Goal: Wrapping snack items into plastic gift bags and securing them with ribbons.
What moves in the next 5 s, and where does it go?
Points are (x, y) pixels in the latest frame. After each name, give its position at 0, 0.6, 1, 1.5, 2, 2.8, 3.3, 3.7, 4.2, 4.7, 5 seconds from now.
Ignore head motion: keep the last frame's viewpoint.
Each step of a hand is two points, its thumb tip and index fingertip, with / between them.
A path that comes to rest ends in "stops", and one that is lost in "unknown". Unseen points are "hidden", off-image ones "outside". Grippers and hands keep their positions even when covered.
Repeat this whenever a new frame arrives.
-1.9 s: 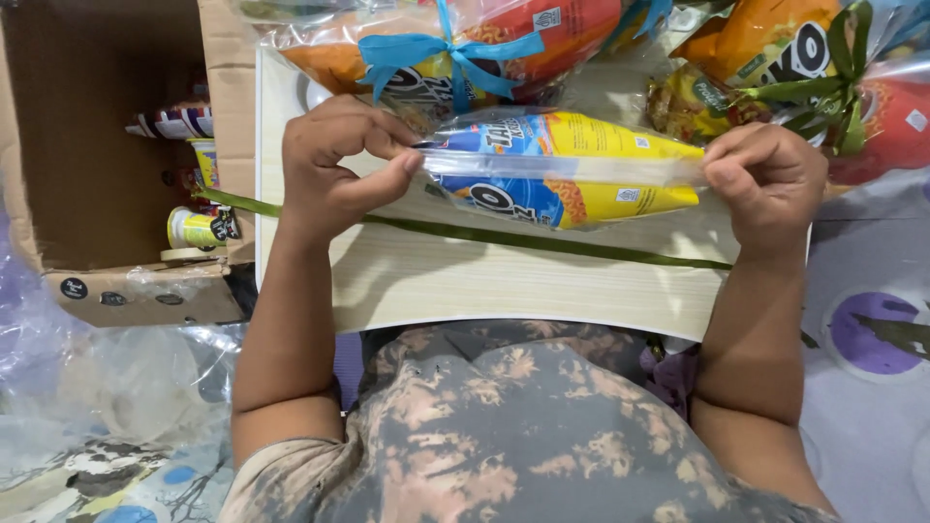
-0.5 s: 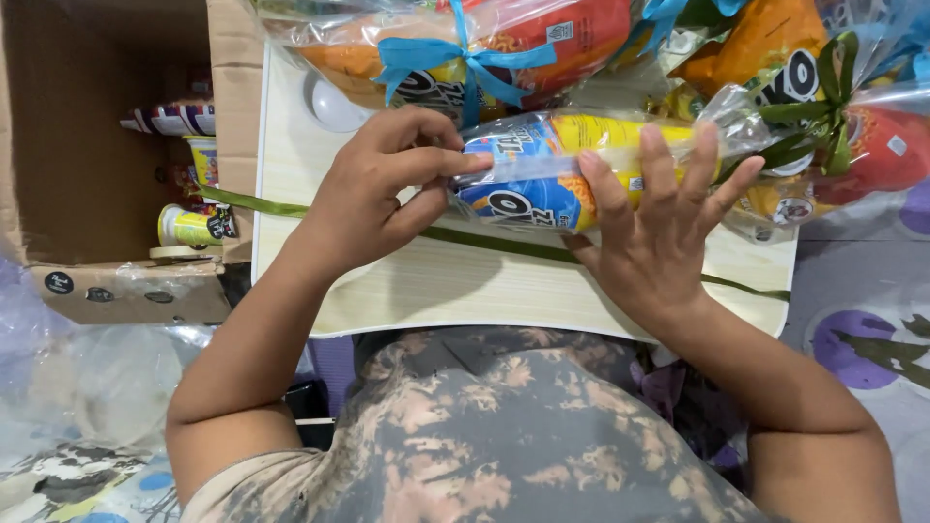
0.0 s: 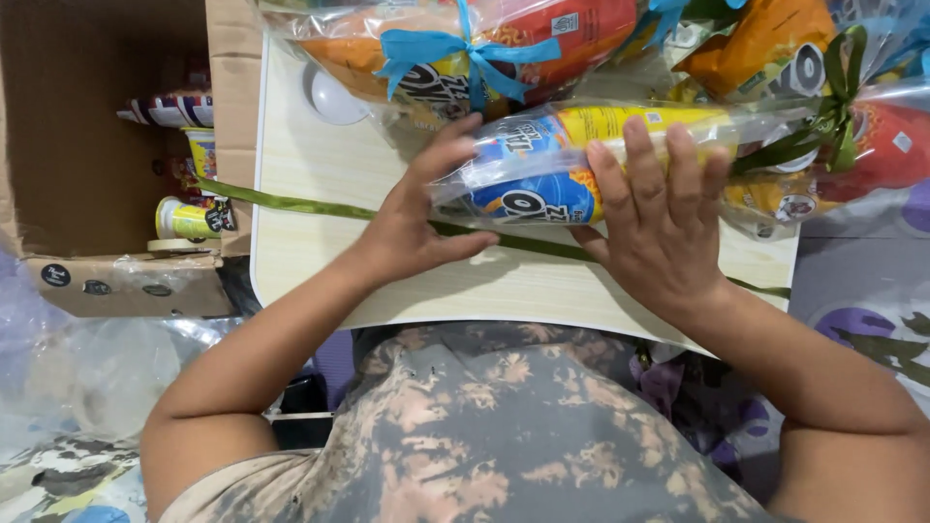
clear gift bag with blue and yellow snack pack: (581, 166) (586, 169) (600, 132) (587, 159) (572, 205) (533, 223) (520, 205) (504, 192) (522, 127) (548, 147) (536, 161)
olive green ribbon: (501, 240) (501, 240) (497, 240) (468, 210) (462, 217) (568, 290) (560, 304) (773, 349) (628, 267) (546, 221) (546, 221)
left hand: (491, 239)/(466, 146) (445, 233)/(440, 165) (439, 228)/(441, 210) (449, 198)/(451, 205) (441, 206)/(427, 201) (606, 140)/(696, 114) (711, 76)/(769, 98) (688, 176)/(819, 138) (643, 349)/(843, 274) (479, 209)/(508, 154) (497, 237)/(524, 96)
right hand: (559, 210)/(598, 148) (581, 190)/(605, 158) (618, 168)/(664, 123) (618, 179)/(650, 145) (578, 217)/(590, 203) (567, 197)/(537, 199) (537, 201)/(531, 199) (520, 187)/(515, 197) (560, 185)/(518, 178) (534, 191)/(523, 173) (516, 193)/(523, 200)

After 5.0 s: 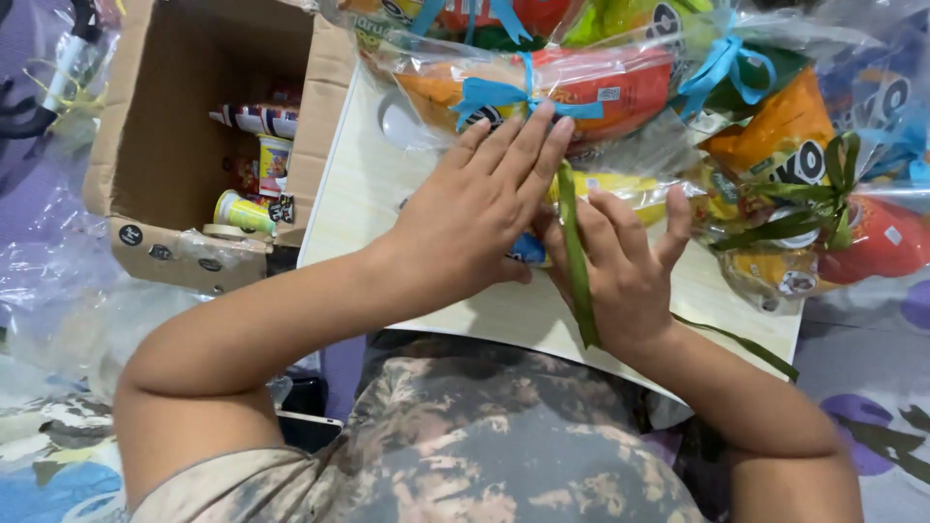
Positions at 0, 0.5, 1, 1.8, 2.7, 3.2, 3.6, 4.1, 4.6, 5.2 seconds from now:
clear gift bag with blue and yellow snack pack: (574, 196) (563, 193) (558, 194) (553, 193) (551, 196) (552, 193) (555, 189) (555, 191) (554, 191) (562, 195)
olive green ribbon: (573, 240) (565, 235) (547, 245) (541, 257) (549, 269) (544, 272) (532, 268) (529, 270) (553, 245) (560, 239)
left hand: (529, 257)/(574, 141) (536, 259)/(545, 205) (538, 220)/(545, 223) (534, 221)/(541, 211) (531, 215)/(532, 205) (531, 216)/(536, 202) (534, 218)/(534, 204) (533, 227)/(536, 205) (534, 229)/(535, 206) (538, 201)/(547, 202)
right hand: (552, 220)/(558, 228) (563, 230)/(563, 211) (578, 238)/(575, 209) (573, 305)/(585, 278) (676, 398)/(681, 396) (839, 488)/(818, 483) unknown

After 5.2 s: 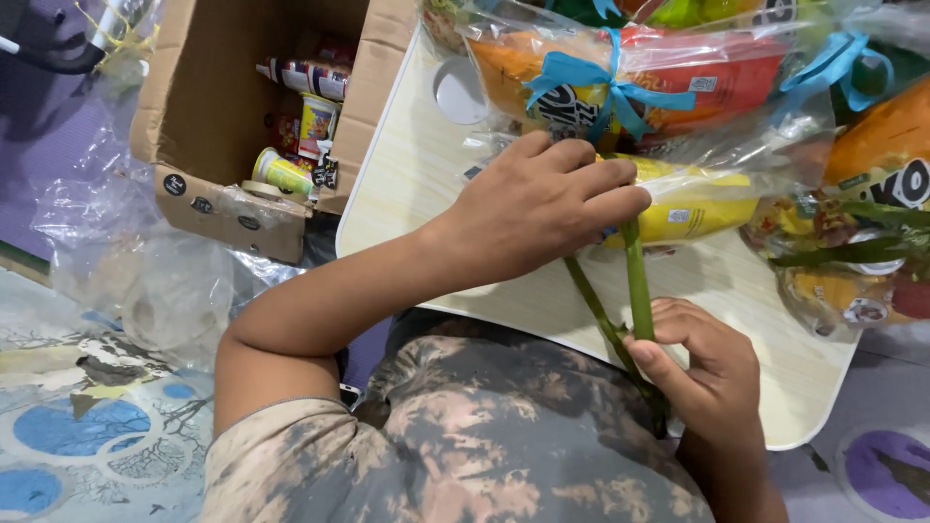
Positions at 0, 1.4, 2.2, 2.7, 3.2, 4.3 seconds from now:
clear gift bag with blue and yellow snack pack: (639, 192) (648, 195) (648, 190) (642, 187) (642, 188) (677, 213)
olive green ribbon: (632, 240) (642, 225) (622, 205) (636, 206) (638, 204) (637, 235)
left hand: (609, 195)/(622, 198) (607, 203)/(628, 185) (613, 213)/(632, 175) (609, 214)/(636, 165) (614, 210)/(638, 169) (648, 200)/(668, 199)
right hand: (632, 342)/(632, 351) (706, 437)/(688, 431) (686, 397)/(685, 396) (656, 407)/(659, 391) (701, 394)/(701, 398) (663, 433)/(649, 420)

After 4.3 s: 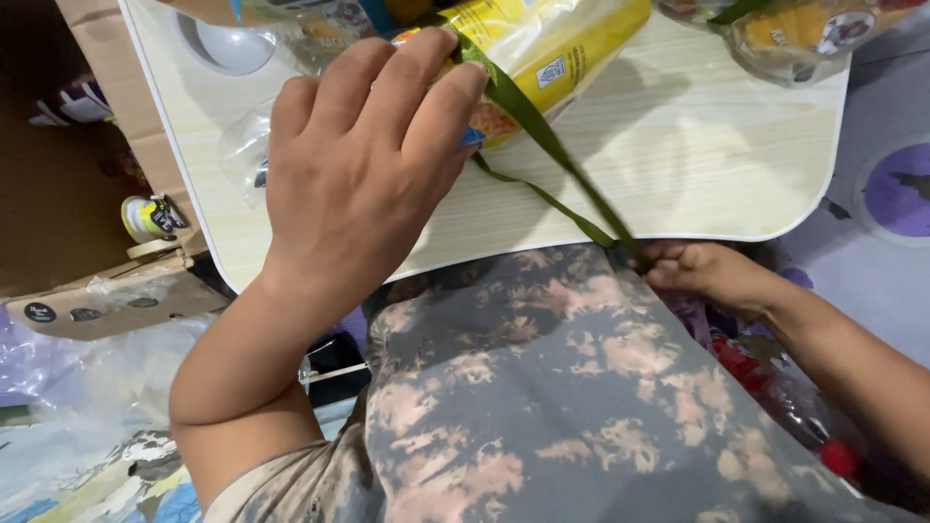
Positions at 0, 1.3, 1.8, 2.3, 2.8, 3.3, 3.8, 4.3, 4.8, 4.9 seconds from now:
clear gift bag with blue and yellow snack pack: (487, 84) (484, 79) (490, 94) (494, 149) (445, 93) (448, 90) (443, 95) (440, 103) (435, 93) (450, 90)
olive green ribbon: (511, 99) (520, 92) (520, 113) (550, 163) (515, 134) (547, 124) (489, 140) (517, 109) (501, 125) (503, 126)
left hand: (445, 86)/(459, 76) (457, 83)/(456, 64) (465, 97)/(469, 77) (470, 178)/(481, 173) (443, 129)/(450, 130) (465, 126)/(455, 124) (450, 121)/(441, 107) (431, 113)/(446, 113) (440, 122)/(452, 119) (442, 125)/(453, 125)
right hand: (652, 278)/(636, 269) (705, 321)/(730, 325) (778, 492)/(809, 468) (712, 241)/(722, 254) (856, 512)/(885, 459) (888, 406)/(856, 433) (659, 249)/(658, 245) (577, 280)/(619, 283) (646, 363)/(699, 366) (665, 373)/(719, 371)

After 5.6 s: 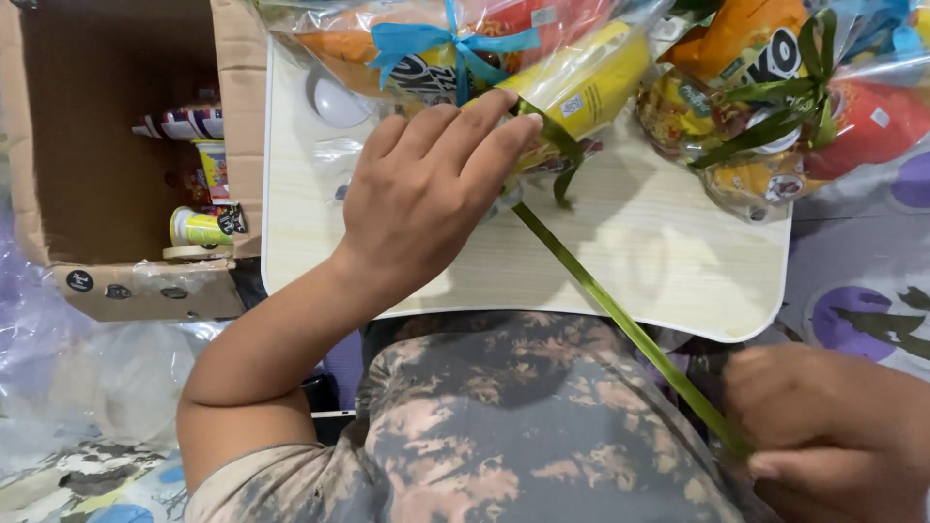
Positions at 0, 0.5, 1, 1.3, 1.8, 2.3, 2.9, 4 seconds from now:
clear gift bag with blue and yellow snack pack: (526, 116) (528, 155) stops
olive green ribbon: (559, 142) (561, 190) (551, 190) (550, 217) (533, 228) (522, 230) (521, 225) (545, 219)
left hand: (526, 138)/(521, 122) (515, 174)/(538, 183) (507, 174)/(531, 178) (507, 175)/(551, 171) (508, 179)/(549, 172) (507, 182)/(546, 175) (508, 180)/(542, 175) (529, 226)/(544, 176)
right hand: (750, 464)/(806, 453) (847, 509)/(793, 507) (545, 245)/(551, 218) (593, 317)/(589, 312) (622, 380)/(611, 333) (559, 230)/(561, 225) (521, 259)/(537, 280) (566, 251)/(545, 253)

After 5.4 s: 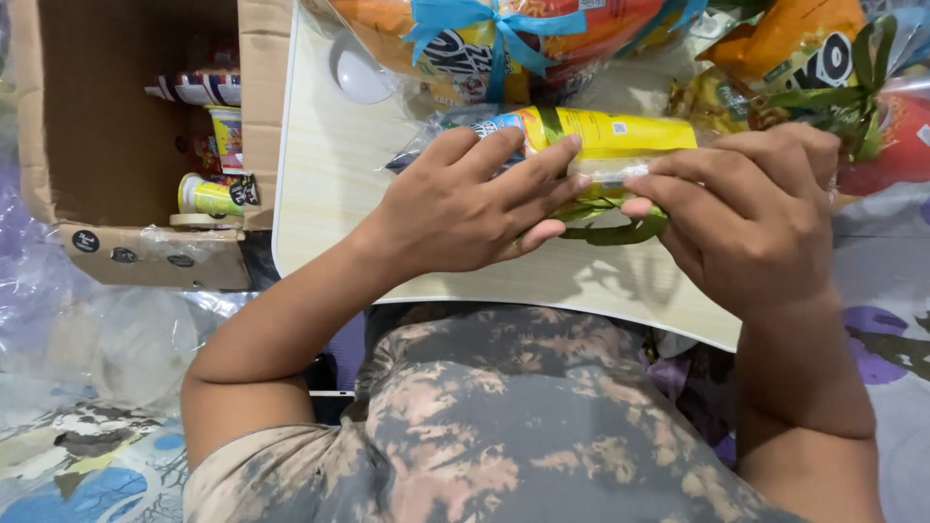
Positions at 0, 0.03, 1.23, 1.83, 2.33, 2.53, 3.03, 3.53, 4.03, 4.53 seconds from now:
clear gift bag with blue and yellow snack pack: (567, 148) (567, 149) (561, 147) (541, 132) (541, 144) (543, 145) (546, 142) (558, 144) (558, 136) (574, 135)
olive green ribbon: (589, 209) (589, 209) (592, 167) (562, 139) (550, 167) (552, 171) (558, 166) (577, 162) (571, 163) (583, 156)
left hand: (563, 234)/(588, 175) (565, 234)/(588, 176) (442, 168)/(466, 222) (518, 231)/(473, 200) (515, 165)/(483, 185) (508, 166)/(487, 189) (523, 186)/(502, 206) (520, 171)/(489, 203) (508, 183)/(489, 200) (521, 171)/(501, 191)
right hand: (620, 201)/(641, 184) (627, 193)/(646, 184) (705, 144)/(689, 154) (754, 107)/(742, 117) (638, 254)/(610, 225) (612, 244)/(597, 215) (586, 170)/(601, 173) (639, 156)/(653, 167) (711, 186)/(689, 198) (572, 192)/(607, 187)

